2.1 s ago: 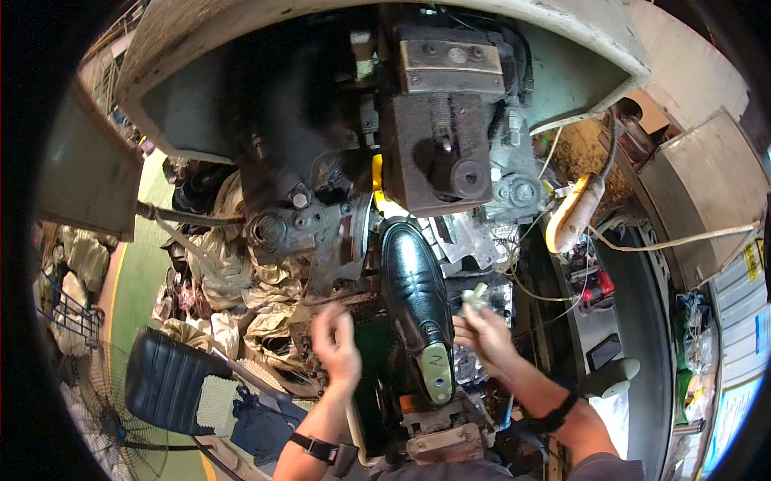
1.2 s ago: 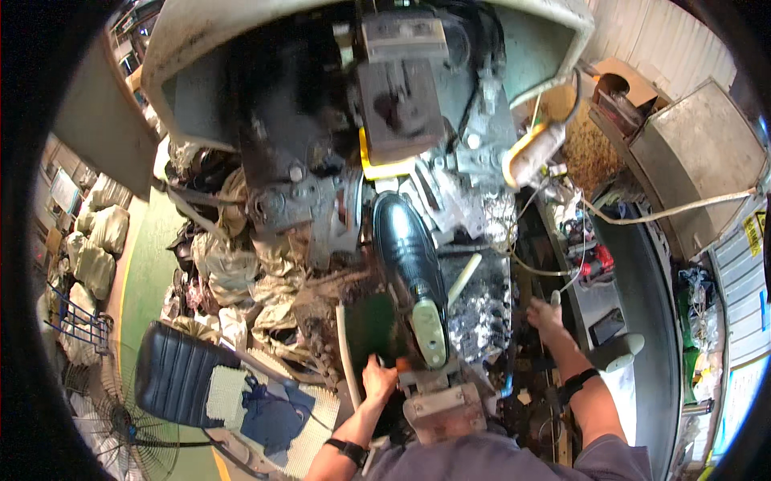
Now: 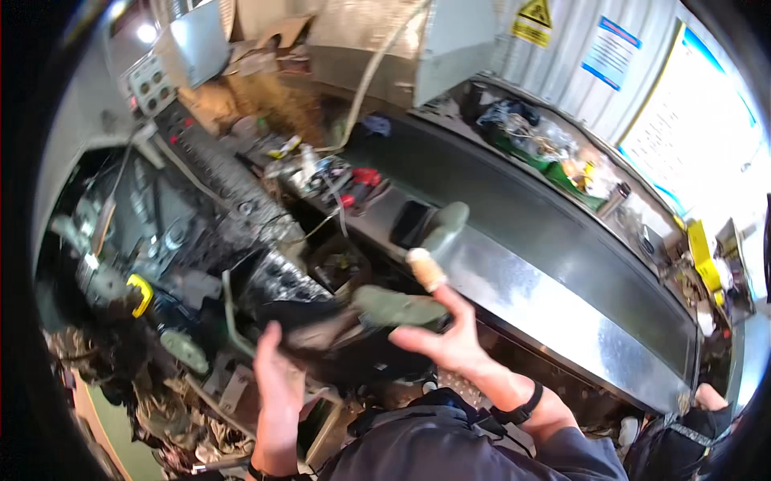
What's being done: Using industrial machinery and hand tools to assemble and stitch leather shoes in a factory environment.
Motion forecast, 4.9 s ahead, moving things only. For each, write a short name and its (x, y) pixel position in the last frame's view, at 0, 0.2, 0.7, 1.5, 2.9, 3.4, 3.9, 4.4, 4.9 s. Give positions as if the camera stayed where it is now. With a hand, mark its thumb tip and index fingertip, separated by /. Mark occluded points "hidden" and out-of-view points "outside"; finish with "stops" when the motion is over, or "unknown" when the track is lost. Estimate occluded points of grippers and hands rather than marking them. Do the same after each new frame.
black leather shoe on green last: (176, 331) (176, 331) (176, 331) (176, 331) (168, 323) (254, 374) (554, 258) (604, 287) (604, 287)
black leather shoe on green last: (355, 337) (513, 292) (632, 304) stops
left hand: (269, 330)/(286, 322) (363, 332)/(365, 323) (364, 348)/(359, 345) (216, 432)/(230, 428) (180, 399)/(188, 393) (205, 355)/(200, 327) (418, 296)/(415, 284) (391, 204)/(381, 198) (416, 153)/(411, 155)
right hand: (398, 336)/(409, 287) (548, 289)/(552, 278) (560, 264)/(561, 255) (270, 333)/(269, 323) (195, 361)/(198, 310) (359, 420)/(335, 356) (577, 264)/(582, 261) (489, 310)/(498, 289) (492, 213)/(511, 215)

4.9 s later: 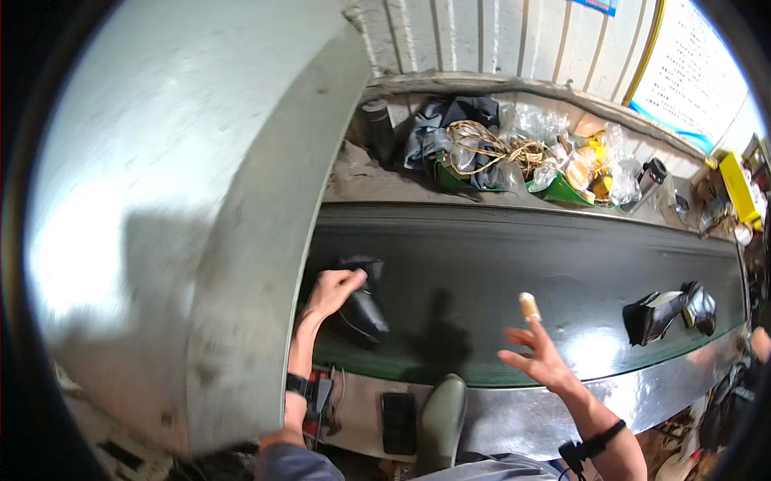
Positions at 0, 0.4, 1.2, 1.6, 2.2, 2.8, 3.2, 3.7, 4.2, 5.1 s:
black leather shoe upper: (360, 301) (433, 317) (625, 359) (625, 437) (557, 436) (542, 453) outside hidden outside outside
green plastic shoe last: hidden (246, 267) (499, 383) (565, 439) (566, 464) (564, 479) outside hidden hidden hidden
left hand: (346, 277)/(342, 278) (241, 291)/(220, 294) (448, 383)/(460, 352) (568, 472)/(566, 464) (524, 373)/(515, 373) (525, 405)/(502, 405) outside outside outside outside
right hand: (505, 355)/(528, 317) (483, 325)/(500, 306) (618, 417)/(617, 415) (641, 450)/(665, 424) (541, 472)/(588, 442) outside/(574, 439) outside outside outside outside

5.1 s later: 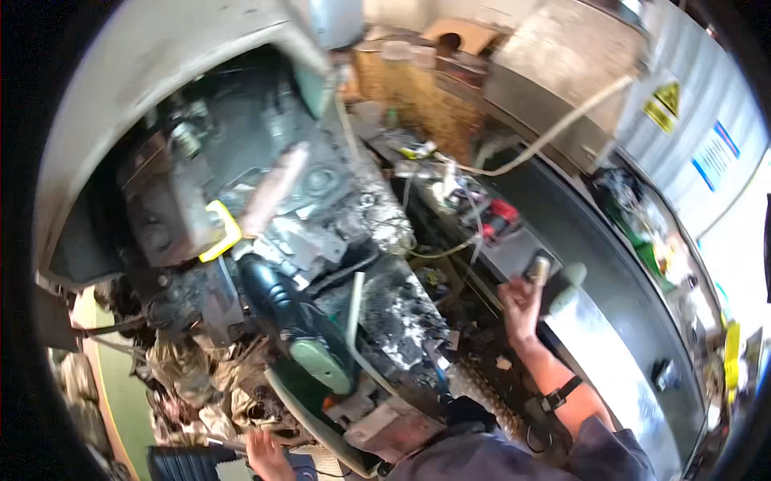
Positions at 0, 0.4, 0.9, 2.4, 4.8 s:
green plastic shoe last: (564, 289) hidden hidden hidden (103, 266)
left hand: (247, 436)/(253, 427) outside outside unknown
right hand: (502, 291)/(535, 271) (541, 291)/(546, 278) (526, 376)/(515, 362) unknown

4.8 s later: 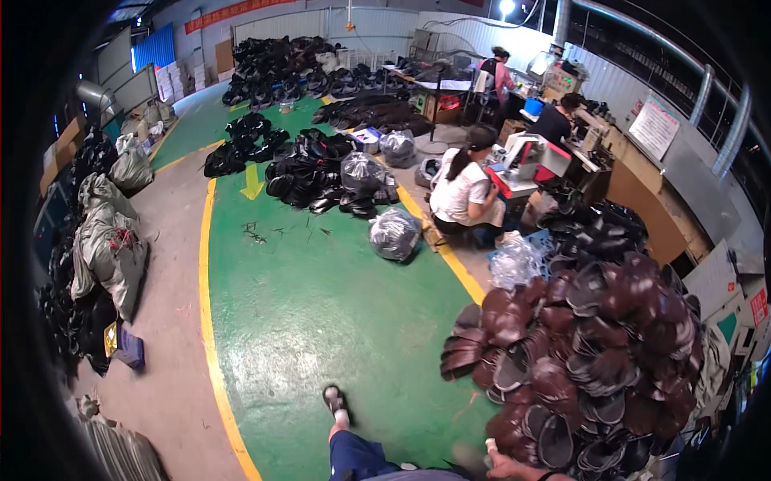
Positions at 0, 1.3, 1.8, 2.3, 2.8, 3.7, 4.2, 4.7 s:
green plastic shoe last: (472, 459) (417, 157) (444, 147) (476, 120) (495, 104) (512, 106) (516, 94) hidden
left hand: (253, 470)/(251, 465) (333, 126)/(333, 127) (382, 116)/(384, 116) (441, 108)/(441, 111) (485, 107)/(484, 114) (513, 103)/(514, 108) (517, 92)/(516, 95) (516, 93)/(517, 94)
right hand: (486, 470)/(489, 454) (415, 164)/(437, 170) (442, 150)/(452, 156) (473, 121)/(483, 129) (493, 104)/(502, 110) (508, 102)/(517, 108) (512, 91)/(521, 92) (518, 97)/(522, 101)

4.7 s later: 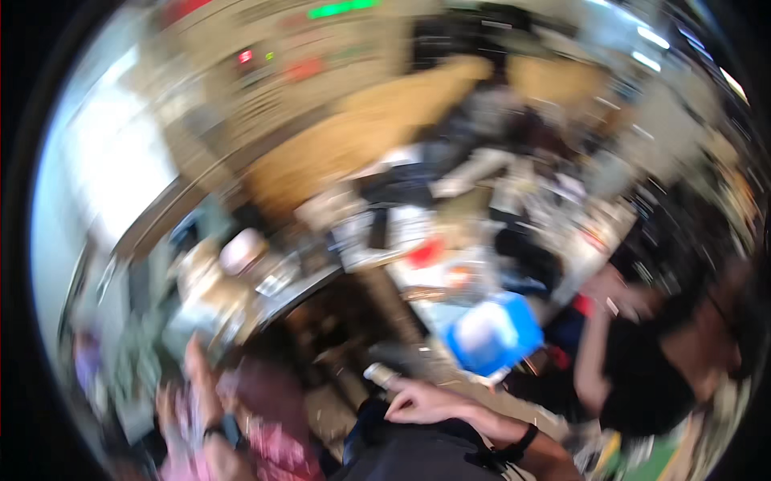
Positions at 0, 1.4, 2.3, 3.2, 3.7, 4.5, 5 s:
left hand: (195, 347)/(197, 341) (527, 270)/(525, 261) (450, 305)/(446, 301) (402, 432)/(399, 432) (410, 412)/(409, 407) (398, 417)/(395, 409) (393, 426)/(389, 423)
right hand: (391, 419)/(374, 388) (546, 433)/(549, 427) (537, 432)/(541, 416) (530, 418)/(531, 402) (523, 410)/(525, 389) (500, 387)/(497, 388) (429, 371)/(422, 368)

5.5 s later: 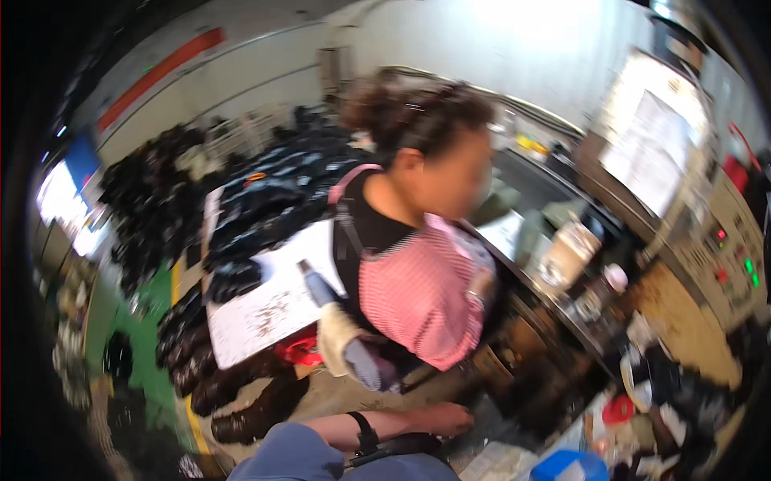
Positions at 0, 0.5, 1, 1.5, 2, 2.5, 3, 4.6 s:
left hand: (465, 433)/(464, 429) (521, 428)/(524, 426) (561, 430)/(558, 430) (611, 449)/(609, 446) outside (619, 478)/(619, 476) (617, 467)/(617, 467) (621, 442)/(622, 441)
right hand: (506, 480)/(512, 475) outside outside outside outside outside outside outside

